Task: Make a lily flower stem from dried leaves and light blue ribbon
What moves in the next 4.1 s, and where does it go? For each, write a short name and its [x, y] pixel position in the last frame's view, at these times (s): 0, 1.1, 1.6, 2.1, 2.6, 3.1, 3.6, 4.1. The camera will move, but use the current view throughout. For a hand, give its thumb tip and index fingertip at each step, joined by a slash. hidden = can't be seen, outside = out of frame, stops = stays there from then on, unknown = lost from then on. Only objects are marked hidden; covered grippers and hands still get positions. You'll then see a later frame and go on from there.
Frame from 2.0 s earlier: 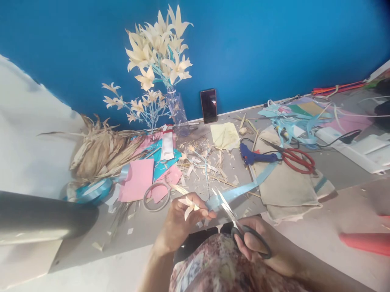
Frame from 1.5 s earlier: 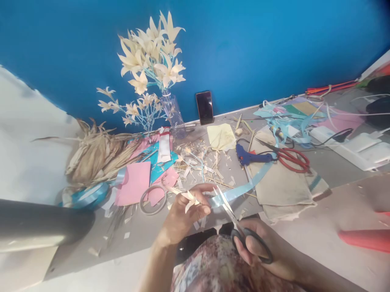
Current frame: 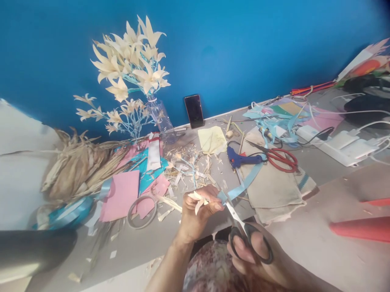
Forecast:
small dried-leaf lily on a thin stem: [200, 200] [183, 193] [184, 174] [185, 161] [171, 157] [171, 156] [185, 156] [185, 156]
black-handled scissors: [243, 230] hidden [260, 181] hidden hidden hidden hidden hidden
long light blue ribbon strip: [245, 184] [225, 204] stops
short light blue ribbon piece: hidden [206, 192] [204, 187] [197, 172] [188, 169] [193, 159] [193, 166] [192, 168]
left hand: [221, 204]/[218, 206] [203, 196]/[198, 198] [201, 187]/[197, 191] [198, 171]/[195, 177] [180, 162]/[180, 168] [184, 165]/[181, 167] [192, 168]/[188, 165] [193, 169]/[187, 170]

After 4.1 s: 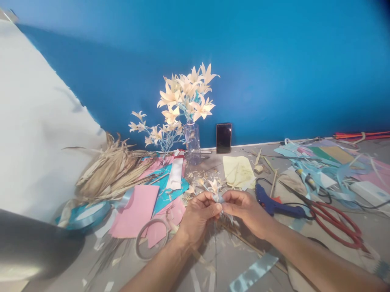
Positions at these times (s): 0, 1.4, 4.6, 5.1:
small dried-leaf lily on a thin stem: [215, 187] [210, 191] [223, 155] [223, 154]
short light blue ribbon piece: [221, 203] [228, 204] [221, 159] [221, 158]
blue hot glue gun: [273, 206] [273, 206] [238, 149] [237, 151]
left hand: [223, 206]/[214, 202] [214, 198]/[209, 201] [225, 151]/[222, 151] [226, 151]/[222, 152]
right hand: [220, 206]/[223, 206] [230, 207]/[230, 210] [235, 155]/[240, 160] [234, 156]/[240, 161]

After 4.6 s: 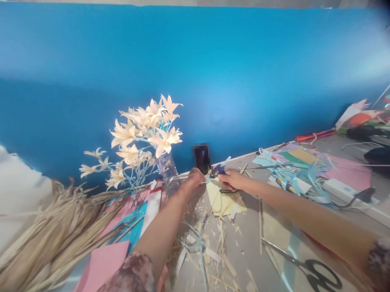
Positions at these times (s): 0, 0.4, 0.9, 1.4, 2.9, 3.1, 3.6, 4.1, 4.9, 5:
small dried-leaf lily on a thin stem: [207, 178] [207, 177] [209, 173] [212, 166] [210, 218] [211, 218] [212, 222] [214, 223] [218, 228] [218, 228]
short light blue ribbon piece: [205, 182] [206, 182] [208, 181] [212, 179] [214, 235] [215, 235] [216, 237] [221, 249] [227, 266] [227, 267]
blue hot glue gun: [219, 172] [218, 174] [224, 172] [261, 200] [290, 257] stops
right hand: [217, 177]/[224, 182] [217, 179]/[223, 184] [223, 178]/[227, 180] [271, 210]/[264, 199] [218, 236]/[219, 237] [219, 239]/[221, 239] [221, 236]/[217, 236] [221, 234]/[219, 235] [222, 241]/[225, 241] [224, 238]/[222, 237]

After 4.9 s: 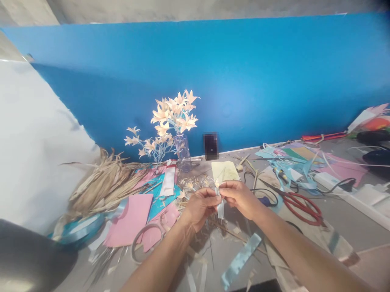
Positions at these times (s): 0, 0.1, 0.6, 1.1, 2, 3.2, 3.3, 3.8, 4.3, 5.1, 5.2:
short light blue ribbon piece: [220, 205] [220, 205] [220, 204] [221, 205] [221, 203] [216, 196] [216, 197] [218, 194] [222, 202] [218, 196] [218, 195]
left hand: [224, 198]/[216, 198] [223, 198]/[216, 198] [221, 197]/[215, 193] [224, 198]/[215, 190] [226, 202]/[217, 197] [218, 199]/[214, 196] [217, 198]/[214, 196] [215, 197]/[218, 195] [221, 191]/[220, 197] [216, 193]/[216, 199] [214, 193]/[216, 199]

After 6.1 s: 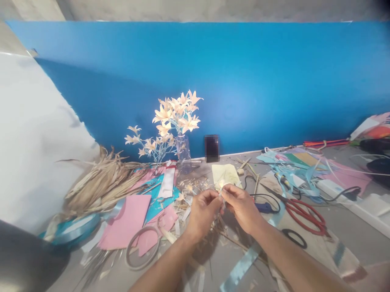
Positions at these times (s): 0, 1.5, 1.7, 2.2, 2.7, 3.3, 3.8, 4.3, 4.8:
left hand: [223, 198]/[222, 204] [221, 198]/[220, 203] [223, 199]/[221, 204] [226, 202]/[225, 205] [224, 199]/[225, 202] [221, 195]/[221, 198] [222, 199]/[220, 195] [225, 197]/[223, 203] [223, 199]/[222, 204]
right hand: [221, 191]/[222, 198] [227, 190]/[232, 199] [226, 192]/[232, 200] [226, 192]/[231, 201] [226, 191]/[231, 197] [227, 189]/[234, 196] [226, 190]/[230, 197] [225, 190]/[224, 198] [224, 190]/[227, 201]

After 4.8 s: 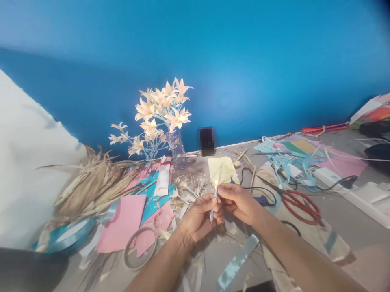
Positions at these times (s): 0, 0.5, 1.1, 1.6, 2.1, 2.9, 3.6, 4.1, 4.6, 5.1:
short light blue ribbon piece: [213, 208] [216, 204] [212, 202] [218, 197] [217, 198] [218, 195] [216, 194] [215, 204] [215, 211] [217, 201]
left hand: [218, 200]/[218, 204] [214, 193]/[221, 200] [214, 201]/[217, 205] [219, 198]/[219, 200] [224, 204]/[220, 204] [221, 199]/[216, 205] [218, 199]/[219, 202] [214, 194]/[217, 201] [220, 201]/[219, 206] [219, 200]/[218, 203]
right hand: [218, 192]/[223, 201] [220, 189]/[222, 196] [216, 190]/[221, 196] [220, 188]/[222, 193] [219, 187]/[225, 194] [222, 188]/[220, 191] [220, 188]/[219, 190] [220, 192]/[216, 193] [220, 195]/[216, 196] [218, 194]/[217, 196]

